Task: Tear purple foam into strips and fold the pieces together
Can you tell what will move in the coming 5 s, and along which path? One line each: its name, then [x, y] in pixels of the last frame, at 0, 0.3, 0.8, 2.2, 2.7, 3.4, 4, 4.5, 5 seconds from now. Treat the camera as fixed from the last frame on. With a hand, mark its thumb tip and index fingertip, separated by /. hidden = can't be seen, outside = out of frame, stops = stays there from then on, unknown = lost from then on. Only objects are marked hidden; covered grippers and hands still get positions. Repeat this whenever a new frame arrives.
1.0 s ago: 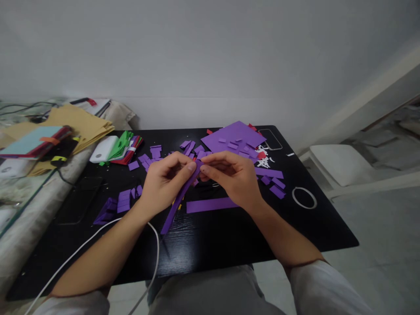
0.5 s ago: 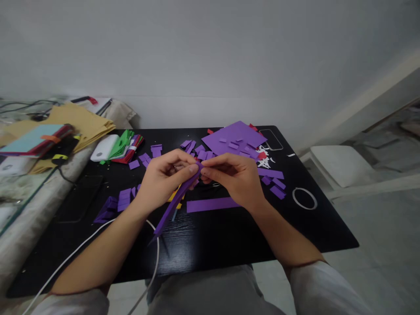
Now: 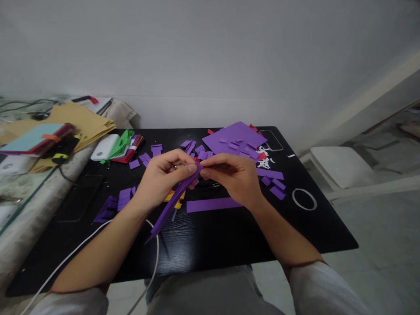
long creased purple foam strip: [174, 200] [173, 200] [174, 198] [183, 185] [182, 190] [184, 186] [185, 185] [196, 175] [196, 173]
left hand: [197, 167]/[193, 169] [198, 168]/[193, 170] [199, 169]/[192, 171] [204, 166]/[200, 170] [206, 169]/[203, 172] [204, 170]/[201, 173] stops
right hand: [199, 174]/[201, 164] [199, 174]/[201, 166] [199, 174]/[201, 168] [207, 159]/[210, 162] [200, 164]/[205, 165] [202, 166]/[203, 167] [204, 164]/[203, 166] [207, 161]/[211, 160] [204, 165]/[206, 162]

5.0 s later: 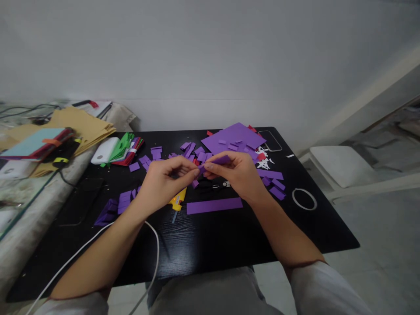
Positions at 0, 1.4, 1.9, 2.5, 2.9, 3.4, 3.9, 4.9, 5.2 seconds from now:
long creased purple foam strip: [196, 175] [198, 171] [216, 162] [211, 157] [185, 160] [200, 172] [206, 191] [209, 198] [214, 202]
left hand: [200, 172]/[198, 174] [200, 170]/[199, 172] [200, 169]/[200, 167] [191, 166]/[188, 172] [169, 149]/[164, 149] [190, 158]/[185, 163] [197, 167]/[192, 176] [199, 173]/[194, 180] [200, 174]/[196, 182]
right hand: [203, 167]/[205, 163] [203, 165]/[214, 151] [239, 138]/[246, 134] [233, 142]/[243, 139] [216, 172]/[215, 161] [193, 175]/[191, 178] [197, 170]/[198, 170] stops

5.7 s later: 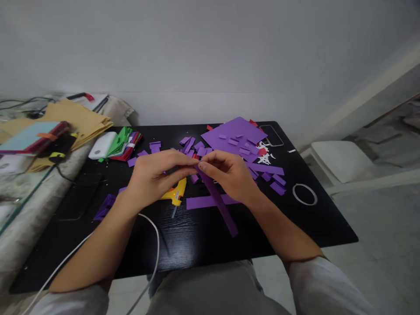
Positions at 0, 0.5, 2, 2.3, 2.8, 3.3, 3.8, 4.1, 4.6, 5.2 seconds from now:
long creased purple foam strip: [217, 198] [217, 198] [215, 199] [210, 187] [214, 186] [212, 182] [213, 183] [210, 179] [200, 174] [199, 172]
left hand: [195, 172]/[200, 166] [194, 173]/[201, 168] [194, 168]/[192, 169] [191, 163]/[189, 167] [190, 159]/[186, 163] [187, 159]/[185, 160] [192, 161]/[191, 162] [187, 157]/[185, 160] [186, 164]/[183, 168] [191, 172]/[191, 173]
right hand: [196, 165]/[199, 169] [194, 167]/[197, 169] [195, 166]/[197, 169] [193, 167]/[193, 168] [192, 168]/[192, 172] [192, 168]/[190, 176] [191, 169]/[189, 180] [192, 171]/[191, 178] [195, 175]/[196, 182] [200, 176]/[201, 183]

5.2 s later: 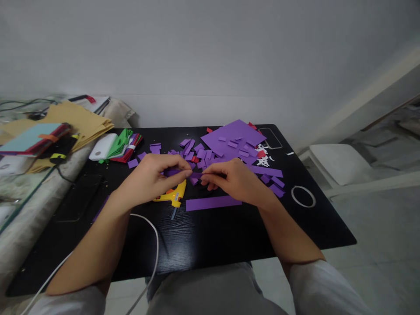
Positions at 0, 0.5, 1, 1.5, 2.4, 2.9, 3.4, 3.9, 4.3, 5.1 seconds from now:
long creased purple foam strip: [199, 173] [199, 173] [200, 174] [197, 169] [199, 175] [206, 176] [208, 178] [196, 166] [173, 155] [168, 141]
left hand: [192, 174]/[191, 174] [186, 170]/[185, 172] [196, 176]/[197, 178] [179, 168]/[177, 169] [189, 170]/[184, 173] [185, 160]/[182, 165] [190, 160]/[186, 164] [187, 151]/[187, 155] [176, 145]/[173, 152] [184, 150]/[184, 149]
right hand: [201, 177]/[201, 184] [208, 175]/[207, 180] [203, 178]/[200, 182] [214, 171]/[211, 175] [194, 175]/[194, 180] [194, 170]/[195, 175] [193, 169]/[193, 175] [195, 165]/[195, 172] [195, 167]/[196, 175] [192, 171]/[192, 160]

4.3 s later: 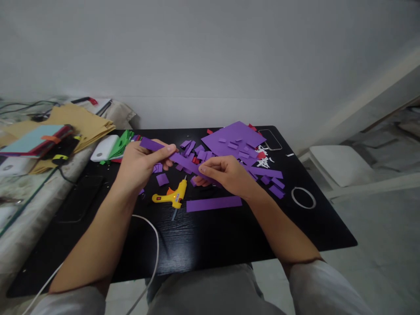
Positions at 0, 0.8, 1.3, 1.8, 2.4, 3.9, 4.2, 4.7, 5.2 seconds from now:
long creased purple foam strip: [175, 157] [170, 143] [188, 156] [193, 157] [199, 168] [199, 170] [192, 164] [193, 158] [194, 158]
left hand: [177, 147]/[174, 153] [185, 151]/[185, 151] [195, 153]/[200, 153] [198, 164]/[197, 157] [201, 169]/[192, 168] [195, 165]/[193, 157] [187, 154]/[184, 156] [182, 158]/[177, 154] [183, 158]/[177, 155]
right hand: [196, 168]/[196, 176] [193, 172]/[193, 161] [197, 168]/[192, 157] [199, 166]/[193, 157] [191, 174]/[197, 168] [197, 169]/[199, 166] [197, 173]/[200, 163] [205, 160]/[209, 151] [207, 159]/[210, 151]

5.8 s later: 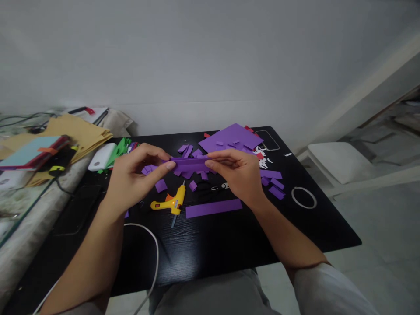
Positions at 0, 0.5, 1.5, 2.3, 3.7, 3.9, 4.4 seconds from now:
long creased purple foam strip: [190, 164] [190, 164] [193, 161] [195, 160] [195, 192] [193, 187] [189, 183]
left hand: [175, 165]/[169, 160] [175, 167]/[169, 159] [176, 160]/[176, 160] [183, 160]/[179, 160] [197, 178]/[193, 181] [196, 175]/[194, 172] [194, 175]/[193, 168]
right hand: [204, 163]/[207, 156] [206, 162]/[206, 157] [207, 160]/[210, 153] [205, 160]/[210, 153] [194, 177]/[196, 171] [197, 171]/[197, 166] [195, 174]/[196, 171]

